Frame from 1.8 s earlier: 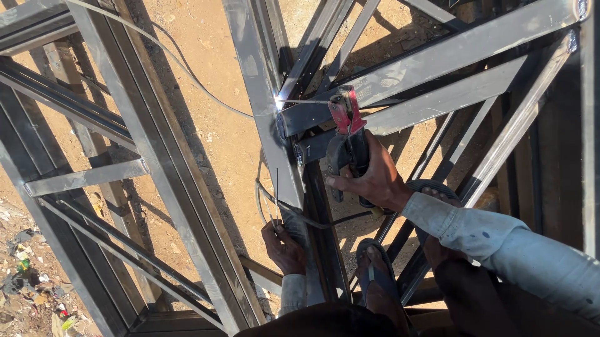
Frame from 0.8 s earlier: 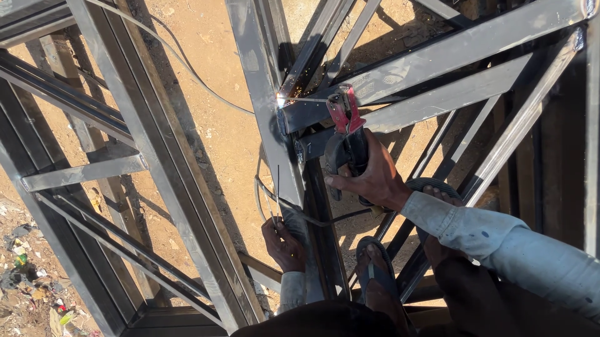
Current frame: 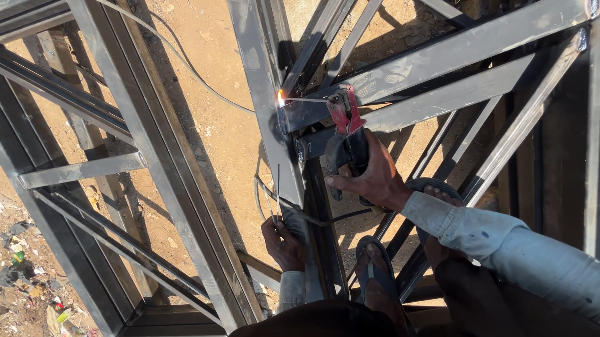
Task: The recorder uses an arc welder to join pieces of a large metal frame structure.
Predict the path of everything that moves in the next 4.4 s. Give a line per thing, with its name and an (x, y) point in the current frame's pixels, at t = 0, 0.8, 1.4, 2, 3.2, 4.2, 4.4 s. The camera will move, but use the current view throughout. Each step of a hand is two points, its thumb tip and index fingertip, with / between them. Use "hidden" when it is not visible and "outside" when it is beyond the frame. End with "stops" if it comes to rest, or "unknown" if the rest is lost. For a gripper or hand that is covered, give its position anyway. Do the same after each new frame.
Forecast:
red and black electrode holder: (349, 130) (347, 129) (345, 130) (347, 132) (345, 133) (333, 129) (369, 123)
right hand: (331, 183)/(347, 137) (329, 180)/(345, 139) (329, 181)/(341, 140) (329, 185)/(344, 140) (329, 185)/(341, 139) (320, 186)/(331, 136) (337, 181)/(352, 120)

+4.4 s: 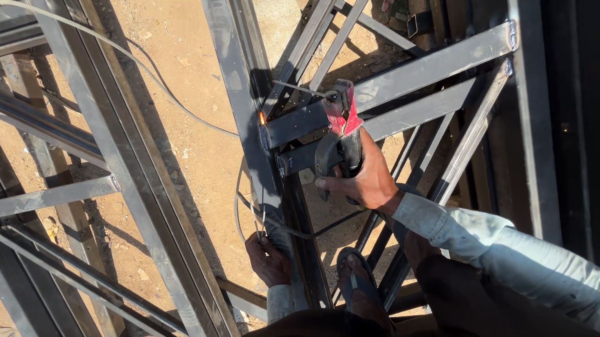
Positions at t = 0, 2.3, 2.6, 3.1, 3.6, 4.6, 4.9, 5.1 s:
red and black electrode holder: (345, 129) outside outside (516, 36) (514, 147) outside outside outside
bunch of spare welding rods: (260, 215) hidden (283, 35) outside outside (156, 1) outside outside
grey welding cable: (239, 192) (239, 192) (239, 192) (239, 192) (239, 192) (239, 192) outside outside
right hand: (318, 184)/(330, 128) outside outside (467, 57)/(469, 53) (475, 154)/(478, 142) outside outside outside

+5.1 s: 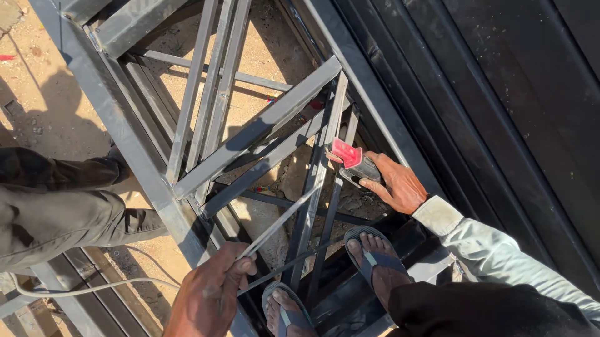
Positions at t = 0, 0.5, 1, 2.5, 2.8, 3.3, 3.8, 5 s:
red and black electrode holder: (352, 161) (358, 170) (364, 172) (389, 194) (393, 193) (385, 123) (339, 146) (356, 126)
bunch of spare welding rods: (277, 225) (281, 67) (280, 158) (294, 168) (288, 157) (222, 171) (247, 169) (314, 137)
grey welding cable: (239, 293) (239, 293) (239, 293) (239, 293) (239, 293) outside outside (221, 306)
left hand: (238, 261)/(242, 257) (298, 121)/(303, 115) (307, 178)/(312, 173) (319, 187)/(320, 182) (306, 173)/(309, 168) (259, 192)/(265, 187) (275, 191)/(281, 187) (333, 158)/(338, 156)
right hand: (363, 182)/(367, 153) (367, 186)/(371, 168) (372, 187)/(374, 172) (391, 211)/(396, 192) (392, 212)/(402, 188) (378, 139)/(391, 115) (362, 162)/(366, 131) (366, 144)/(375, 124)

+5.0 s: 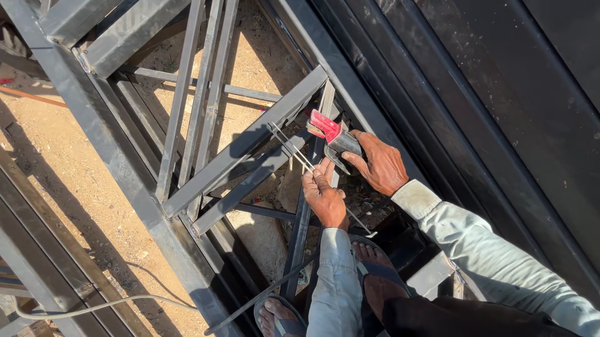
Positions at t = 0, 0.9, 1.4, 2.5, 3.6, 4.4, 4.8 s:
red and black electrode holder: (333, 136) (332, 130) (332, 129) (333, 139) (359, 111) (349, 137) (346, 147)
bunch of spare welding rods: (294, 150) (289, 148) (289, 147) (288, 151) (289, 142) (291, 140) (272, 154)
left hand: (315, 169)/(321, 165) (313, 170)/(318, 164) (314, 169)/(320, 163) (313, 171)/(318, 166) (314, 167)/(319, 161) (313, 166)/(317, 161) (300, 177)/(305, 171)
right hand: (344, 154)/(353, 130) (342, 152)/(352, 129) (342, 150)/(353, 130) (340, 158)/(353, 133) (356, 135)/(358, 135) (347, 154)/(357, 134) (343, 170)/(354, 140)

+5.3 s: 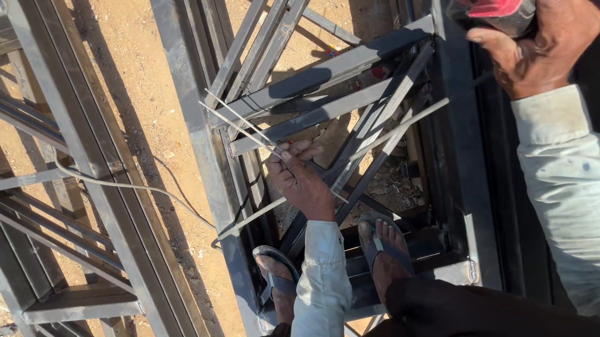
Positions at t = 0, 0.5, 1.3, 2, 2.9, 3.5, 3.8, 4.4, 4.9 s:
red and black electrode holder: (492, 11) (475, 110) (499, 89) (470, 100) (481, 92) (417, 106) (417, 96) (494, 81) (411, 93)
bunch of spare welding rods: (243, 124) (319, 167) (344, 191) (251, 201) (308, 212) (359, 110) (376, 100) (371, 102) (368, 103)
grey welding cable: (218, 239) (214, 231) (218, 220) (225, 234) (237, 204) (233, 241) stops
left hand: (288, 150)/(294, 144) (311, 205)/(308, 198) (327, 219)/(325, 216) (239, 233)/(233, 220) (277, 209)/(278, 210) (381, 135)/(393, 129) (389, 133)/(395, 124) (388, 125)/(396, 114) (384, 130)/(391, 121)
right hand: (474, 56)/(508, 11) (460, 138)/(483, 106) (487, 120)/(493, 99) (451, 134)/(473, 110) (456, 130)/(482, 103) (418, 130)/(438, 111) (417, 121)/(437, 104) (483, 96)/(458, 100) (409, 118)/(429, 103)

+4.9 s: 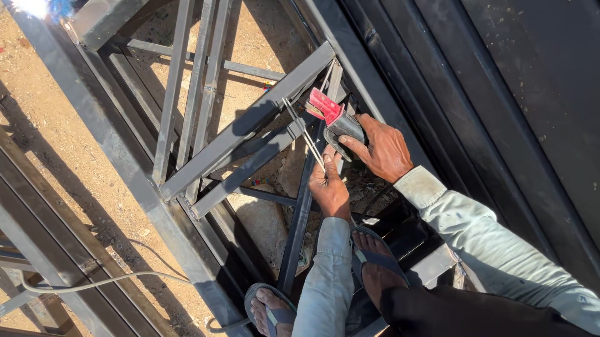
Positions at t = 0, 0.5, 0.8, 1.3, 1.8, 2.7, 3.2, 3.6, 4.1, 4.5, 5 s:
red and black electrode holder: (336, 118) (371, 92) (349, 117) (340, 111) (356, 102) (339, 114) (337, 113) stops
bunch of spare welding rods: (306, 137) (296, 137) (308, 134) (304, 131) (300, 124) stops
right hand: (341, 141)/(355, 121) (368, 114)/(364, 113) (357, 132)/(367, 116) (344, 133)/(356, 117) (360, 118)/(364, 110) (341, 136)/(352, 118) stops

